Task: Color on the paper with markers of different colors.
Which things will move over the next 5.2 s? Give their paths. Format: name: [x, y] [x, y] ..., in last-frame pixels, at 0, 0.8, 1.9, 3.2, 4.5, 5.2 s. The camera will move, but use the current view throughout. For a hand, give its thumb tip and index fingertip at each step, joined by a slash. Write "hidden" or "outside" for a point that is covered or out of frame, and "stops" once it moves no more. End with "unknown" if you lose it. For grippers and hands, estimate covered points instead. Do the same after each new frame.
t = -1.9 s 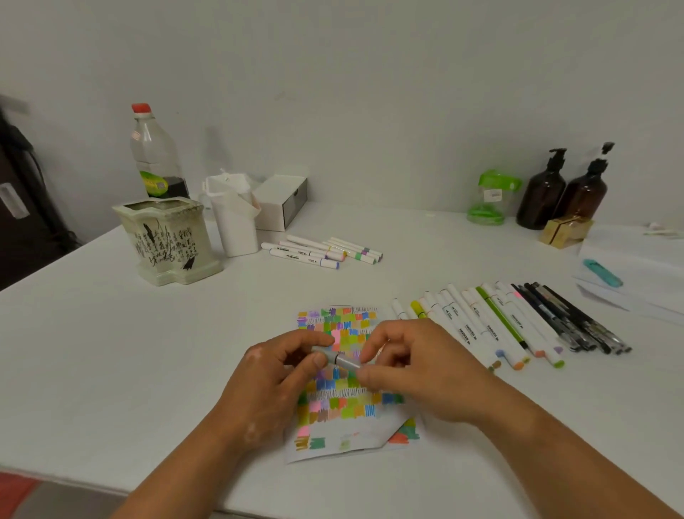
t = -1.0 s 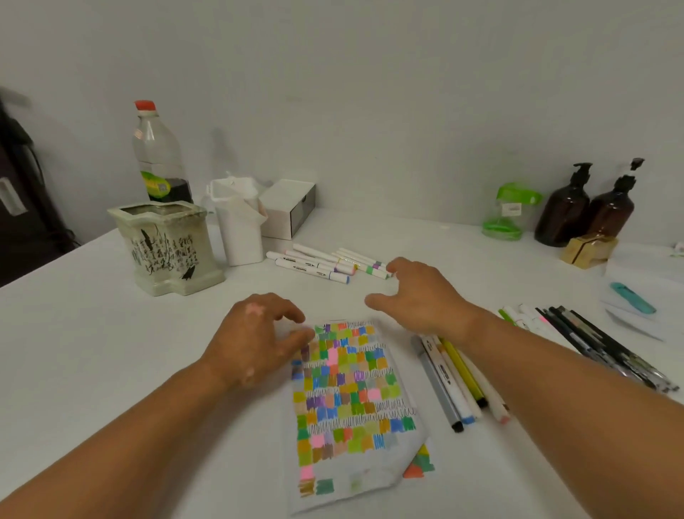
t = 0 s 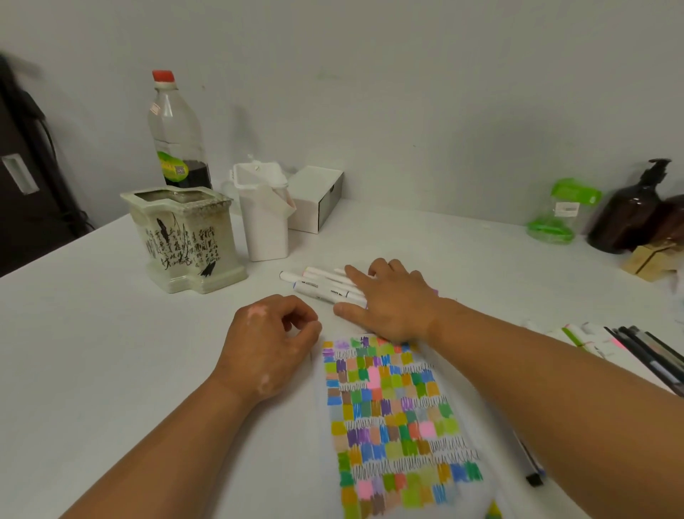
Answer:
white marker with blue end: [324, 295] [340, 311] [508, 400] outside [552, 406] [510, 435]
white marker with yellow end: [333, 277] hidden [357, 300] stops
white marker with pink end: [331, 284] hidden [356, 309] stops
white marker with purple end: [315, 286] hidden [329, 311] stops
white marker cap: hidden hidden hidden hidden [372, 405] [406, 445]
left hand: [315, 319]/[317, 320] [311, 332]/[315, 342] [458, 446]/[450, 384] outside/[467, 480] [381, 423]/[386, 387] [416, 456]/[420, 430]
right hand: [336, 305]/[348, 266] [353, 308]/[364, 300] [456, 403]/[483, 412] outside [491, 413]/[484, 409] [458, 438]/[459, 432]

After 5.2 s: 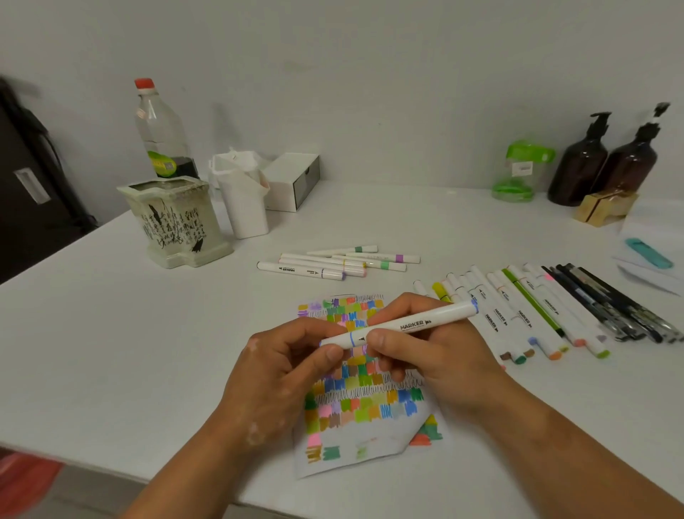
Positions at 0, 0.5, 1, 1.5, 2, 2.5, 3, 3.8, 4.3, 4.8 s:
white marker with blue end: [404, 324] [385, 365] [425, 350] [399, 348] stops
white pen with purple band: [385, 257] [385, 257] [385, 257] [385, 257] [375, 256] [401, 252] [369, 324] [428, 328] [384, 413] [378, 412]
white marker cap: [336, 342] [325, 329] hidden hidden hidden hidden hidden hidden hidden hidden
left hand: [340, 347]/[348, 333] [325, 341]/[337, 320] [321, 330]/[324, 325] [305, 322]/[307, 326] [306, 325]/[308, 325] [321, 332]/[322, 338] [334, 341]/[346, 333] [348, 357]/[347, 336] [328, 464]/[330, 392] [328, 467]/[328, 392]
right hand: [370, 332]/[370, 328] [421, 309]/[369, 329] [411, 329]/[416, 328] [416, 283]/[422, 294] [399, 256]/[393, 255] [406, 273]/[389, 256] [356, 330]/[354, 321] [409, 326]/[414, 332] [333, 424]/[339, 430] [332, 422]/[338, 434]

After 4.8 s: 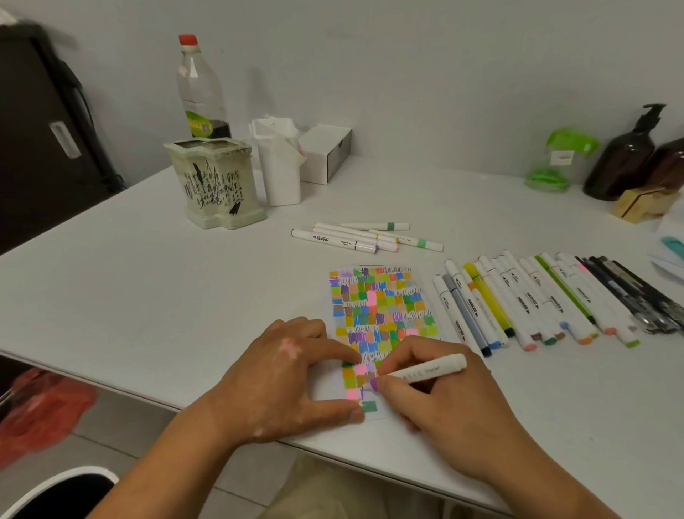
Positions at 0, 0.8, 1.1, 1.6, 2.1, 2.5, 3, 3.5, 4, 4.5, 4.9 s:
white pen with purple band: [419, 372] [485, 341] [473, 342] [469, 345] [426, 357] [401, 358] [499, 302] stops
white pen with light green band: [407, 241] [407, 241] [407, 241] [407, 241] [407, 241] [407, 241] [407, 241] [408, 240] [437, 225] [413, 296] [393, 318]
white tapered pen cap: hidden hidden [321, 308] [353, 333] [353, 348] [340, 326] hidden hidden hidden hidden hidden
white tapered pen cap: hidden hidden hidden hidden hidden hidden hidden hidden hidden [369, 331] [342, 334]
left hand: [370, 416]/[365, 353] [305, 337]/[318, 322] [326, 321]/[335, 297] [350, 340]/[364, 329] [350, 348]/[373, 335] [340, 332]/[359, 318] [340, 331]/[350, 319] [335, 319]/[339, 310] [334, 320]/[341, 311] [365, 346]/[365, 325] [361, 341]/[366, 329]
right hand: [374, 377]/[382, 387] [434, 348]/[433, 351] [434, 337]/[424, 336] [441, 343]/[426, 334] [406, 354]/[400, 344] [411, 358]/[396, 351] [486, 290]/[494, 297] [440, 244]/[435, 247] [455, 231]/[445, 216] [388, 316]/[394, 302] [393, 327]/[386, 314]

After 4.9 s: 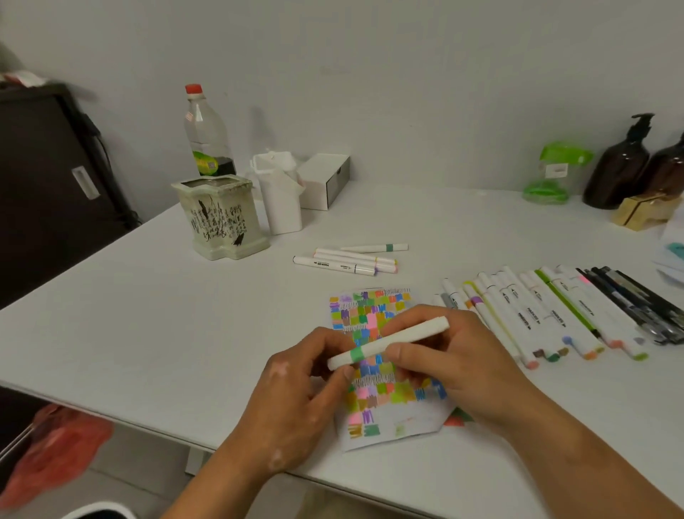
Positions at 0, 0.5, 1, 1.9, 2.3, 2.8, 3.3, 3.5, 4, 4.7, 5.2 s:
white pen with light green band: [389, 342] [406, 362] [439, 392] [434, 402] [436, 400] [455, 306] [441, 328] [419, 337] [395, 352] [496, 326] [504, 324]
white tapered pen cap: [339, 361] hidden hidden hidden hidden [312, 348] [340, 350] [340, 353] [340, 364] hidden hidden
left hand: [358, 367]/[362, 355] [378, 370]/[391, 371] [404, 438]/[388, 379] [402, 442]/[388, 381] [405, 443]/[390, 381] [325, 352]/[334, 344] [348, 358]/[345, 351] [346, 362]/[348, 353] [349, 361]/[352, 361] [350, 368]/[353, 346] [346, 357]/[348, 349]
right hand: [387, 352]/[380, 339] [360, 381]/[373, 369] [397, 403]/[395, 405] [395, 412]/[390, 417] [399, 411]/[396, 415] [414, 314]/[413, 317] [415, 332]/[413, 333] [404, 341]/[396, 336] [379, 357]/[378, 351] [490, 317]/[493, 319] [463, 272]/[461, 277]

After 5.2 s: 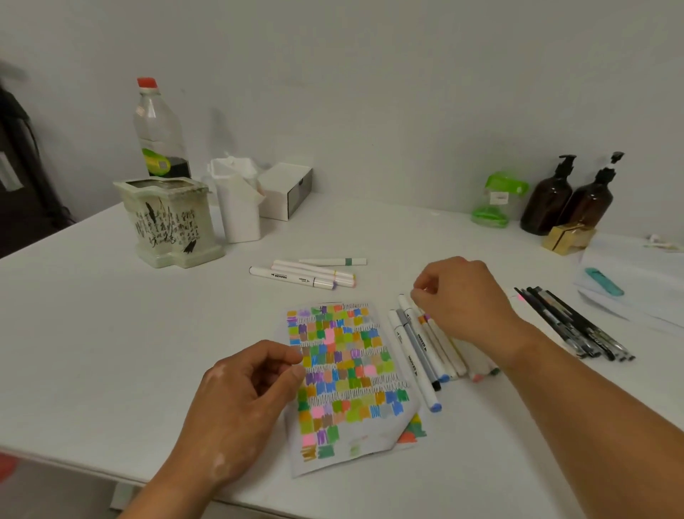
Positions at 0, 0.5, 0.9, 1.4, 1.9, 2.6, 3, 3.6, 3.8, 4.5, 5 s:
white pen with dark green band: [333, 261] [329, 260] [362, 235] [354, 347] [354, 374] [403, 404] [395, 409] [398, 406] [401, 406] [411, 344] [389, 363]
white tapered pen cap: hidden hidden hidden [309, 379] hidden hidden hidden hidden hidden [291, 373] [304, 379]
left hand: [301, 374]/[303, 365] [296, 365]/[297, 362] [299, 369]/[301, 367] [322, 389]/[320, 353] [325, 395]/[343, 376] [349, 455]/[339, 405] [351, 457]/[341, 406] [353, 458]/[342, 407] [353, 459]/[342, 406] [301, 377]/[311, 339] [310, 390]/[315, 384]
right hand: [417, 288]/[414, 293] [362, 262]/[349, 250] [378, 252]/[371, 241] [335, 354]/[332, 351] [319, 388]/[315, 381] [363, 408]/[359, 413] [356, 418]/[355, 426] [360, 416]/[362, 424] [362, 415]/[364, 422] [379, 350]/[372, 350] [364, 367]/[360, 363]

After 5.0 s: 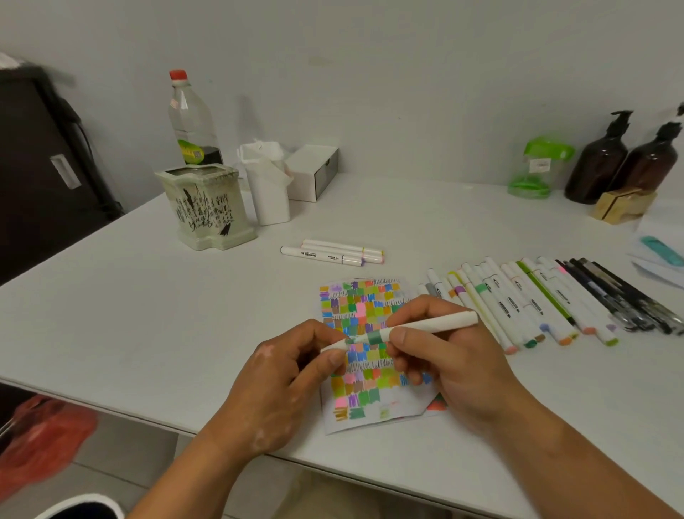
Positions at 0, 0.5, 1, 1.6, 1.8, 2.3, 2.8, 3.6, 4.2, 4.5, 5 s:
paper with colored patches: [374, 357] [374, 357] [374, 357] [382, 352] [357, 335] [349, 327] stops
white pen with dark green band: [415, 330] [382, 343] [384, 378] [520, 302] [506, 295] hidden hidden [494, 300] stops
white marker with yellow end: [343, 246] [343, 246] [343, 246] [343, 246] [343, 246] [343, 246] [351, 245] [416, 269] [408, 285] [413, 289] [409, 315]
left hand: [340, 357]/[345, 353] [336, 356]/[346, 354] [345, 365]/[352, 346] [352, 345]/[345, 310] [331, 328]/[326, 300] [321, 322]/[321, 295] [323, 326]/[322, 297] [320, 318]/[319, 301] [371, 294]/[384, 287] [379, 311]/[383, 298] [361, 328]/[357, 303]
right hand: [391, 335]/[387, 332] [365, 346]/[362, 344] [371, 385]/[376, 372] [517, 298]/[530, 318] [505, 293]/[527, 305] [374, 238]/[373, 239] [379, 254]/[374, 252] [394, 303]/[394, 292] [376, 287]/[379, 282] [373, 292]/[387, 296] [367, 338]/[366, 337]

